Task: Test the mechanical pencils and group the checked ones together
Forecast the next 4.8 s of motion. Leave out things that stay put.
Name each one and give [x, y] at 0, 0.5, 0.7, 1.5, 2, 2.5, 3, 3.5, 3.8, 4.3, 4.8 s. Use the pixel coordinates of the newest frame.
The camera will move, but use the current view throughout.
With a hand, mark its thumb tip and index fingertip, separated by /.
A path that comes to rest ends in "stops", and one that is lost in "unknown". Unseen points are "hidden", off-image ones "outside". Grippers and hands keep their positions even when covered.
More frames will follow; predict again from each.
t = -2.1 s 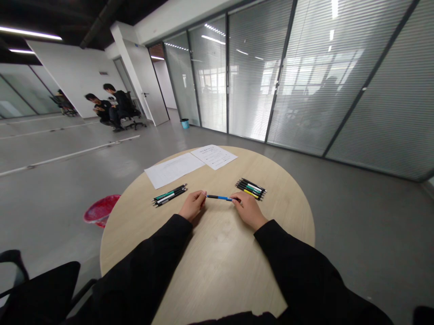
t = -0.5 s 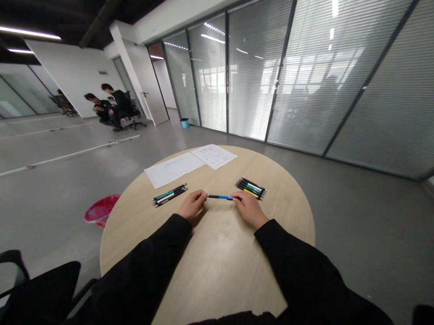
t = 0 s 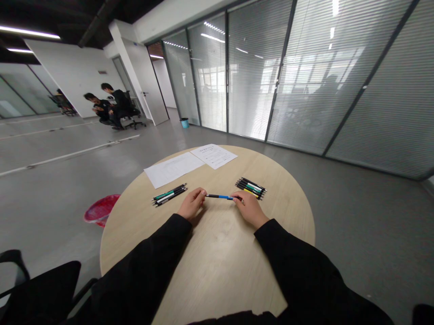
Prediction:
right hand: [234, 199]/[230, 199] [234, 199]/[230, 199] [234, 198]/[230, 199] [234, 198]/[230, 199] [234, 199]/[230, 199] [234, 199]/[231, 199] [234, 198]/[230, 199] [237, 194]/[235, 191] [239, 193]/[237, 191] [240, 193]/[238, 194] [240, 193]/[238, 195]

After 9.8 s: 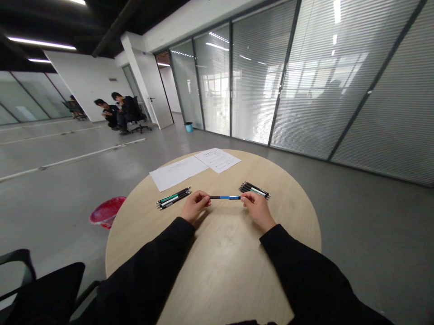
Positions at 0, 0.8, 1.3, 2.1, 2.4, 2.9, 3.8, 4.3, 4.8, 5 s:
blue mechanical pencil with black grip: [224, 198] [225, 198] [225, 200] [243, 199] [251, 201] stops
right hand: [242, 198]/[240, 198] [242, 197]/[242, 200] [242, 200]/[238, 200] [255, 204]/[254, 205] [262, 207]/[262, 208] stops

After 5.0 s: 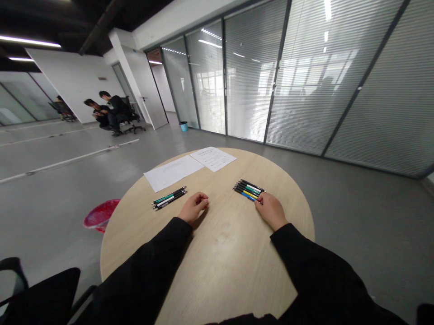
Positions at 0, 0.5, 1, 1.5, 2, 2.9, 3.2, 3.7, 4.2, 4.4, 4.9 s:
green mechanical pencil with black grip: [170, 195] [170, 195] [170, 195] [170, 195] [170, 195] [172, 195] [172, 195] [182, 195] [199, 197] [206, 201] [214, 201]
left hand: [209, 201]/[207, 200] [210, 202]/[208, 201] [207, 201]/[206, 202] [193, 199]/[194, 199] [172, 196]/[171, 194] [169, 197]/[173, 196] [168, 197]/[173, 195] [187, 195]/[188, 195] [203, 198]/[200, 200] [209, 199]/[205, 199] [211, 199]/[209, 200]
right hand: [258, 201]/[260, 203] [258, 201]/[260, 203] [258, 201]/[260, 203] [243, 210]/[243, 212] [228, 211]/[228, 215] [229, 210]/[228, 214] [229, 211]/[228, 214] [228, 211]/[227, 214] [227, 209]/[225, 207] [225, 209]/[223, 203] [229, 205]/[225, 207]

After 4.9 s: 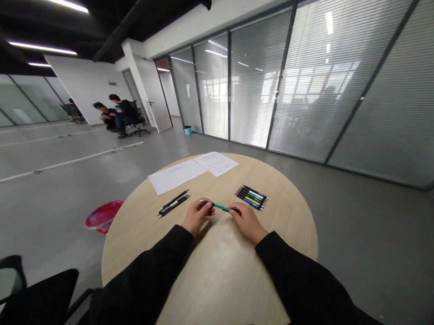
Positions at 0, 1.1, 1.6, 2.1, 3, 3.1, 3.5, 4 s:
green mechanical pencil with black grip: [217, 206] [225, 205] stops
right hand: [231, 211]/[227, 212] [239, 205]/[238, 204] [241, 203]/[238, 202] [241, 204]/[240, 203] stops

